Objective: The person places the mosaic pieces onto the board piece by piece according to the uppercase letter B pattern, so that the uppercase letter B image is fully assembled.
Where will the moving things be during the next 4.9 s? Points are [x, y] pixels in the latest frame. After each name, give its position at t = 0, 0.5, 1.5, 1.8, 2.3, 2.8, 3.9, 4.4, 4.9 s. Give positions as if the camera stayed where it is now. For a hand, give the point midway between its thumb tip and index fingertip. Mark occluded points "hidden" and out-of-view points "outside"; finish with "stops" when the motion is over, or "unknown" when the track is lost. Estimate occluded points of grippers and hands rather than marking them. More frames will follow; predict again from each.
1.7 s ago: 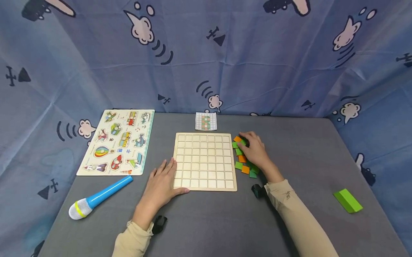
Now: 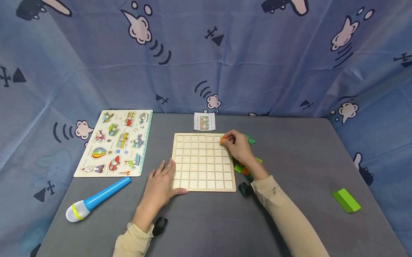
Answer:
orange square tile: [223, 141] [203, 146] [194, 145] stops
light green square tile: [241, 144] [241, 144] [241, 144] [241, 144] [241, 144] [241, 144] [241, 144] [241, 146] [232, 142]
right hand: [230, 139] [211, 144] [202, 143] [202, 144] [220, 145] [240, 142] [246, 145] [248, 145] [241, 141]

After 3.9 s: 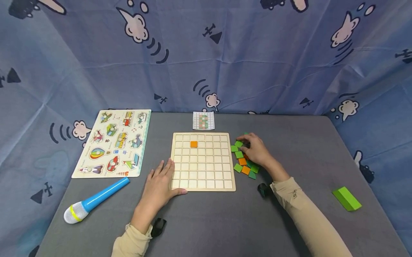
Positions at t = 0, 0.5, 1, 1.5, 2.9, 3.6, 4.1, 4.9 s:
light green square tile: [238, 144] [240, 145] [231, 141] [214, 146] [201, 144] stops
right hand: [245, 144] [247, 144] [240, 140] [223, 143] [210, 142] [209, 144] [229, 142] [253, 135]

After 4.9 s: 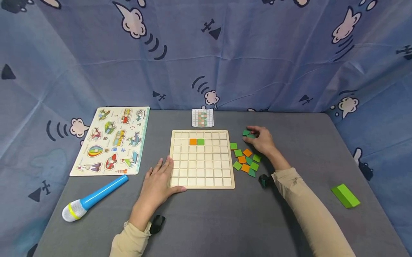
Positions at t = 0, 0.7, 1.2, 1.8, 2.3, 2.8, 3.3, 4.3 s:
dark green quarter-circle tile: [246, 133] [241, 133] [223, 135] [210, 143] stops
right hand: [253, 132] [245, 132] [229, 136] [219, 142] [216, 140] [215, 141] [227, 140] [252, 150]

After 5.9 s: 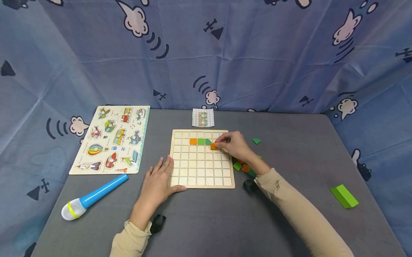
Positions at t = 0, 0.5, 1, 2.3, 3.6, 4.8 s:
dark green quarter-circle tile: [256, 141] [256, 141] [256, 141] [256, 141] [228, 148] [208, 156]
right hand: [222, 144] [217, 145] [217, 146] [253, 140] [234, 145] [216, 154]

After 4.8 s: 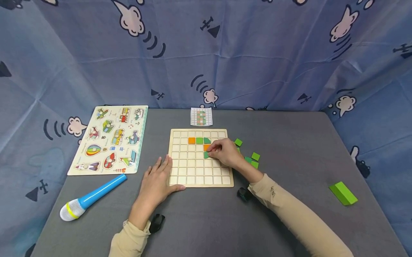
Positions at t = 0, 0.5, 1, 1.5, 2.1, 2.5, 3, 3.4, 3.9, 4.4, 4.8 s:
light green square tile: [238, 142] [238, 142] [238, 142] [238, 142] [242, 146] [233, 145] [218, 147] [205, 151] [200, 154] stops
right hand: [215, 153] [215, 152] [227, 151] [240, 146] [246, 146] [238, 145] [223, 147] [210, 152] [204, 155] [205, 155] [214, 151]

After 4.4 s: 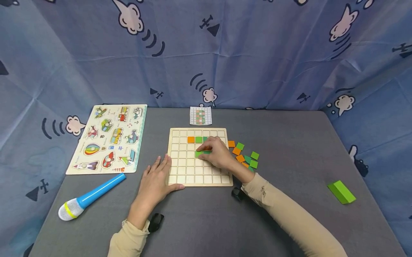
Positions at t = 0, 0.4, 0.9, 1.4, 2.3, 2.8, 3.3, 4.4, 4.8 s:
light green square tile: [240, 146] [240, 146] [240, 146] [240, 146] [242, 145] [231, 142] [213, 145] [196, 146] [191, 146]
right hand: [204, 154] [213, 150] [230, 145] [240, 145] [241, 147] [236, 143] [219, 144] [203, 143] [199, 144]

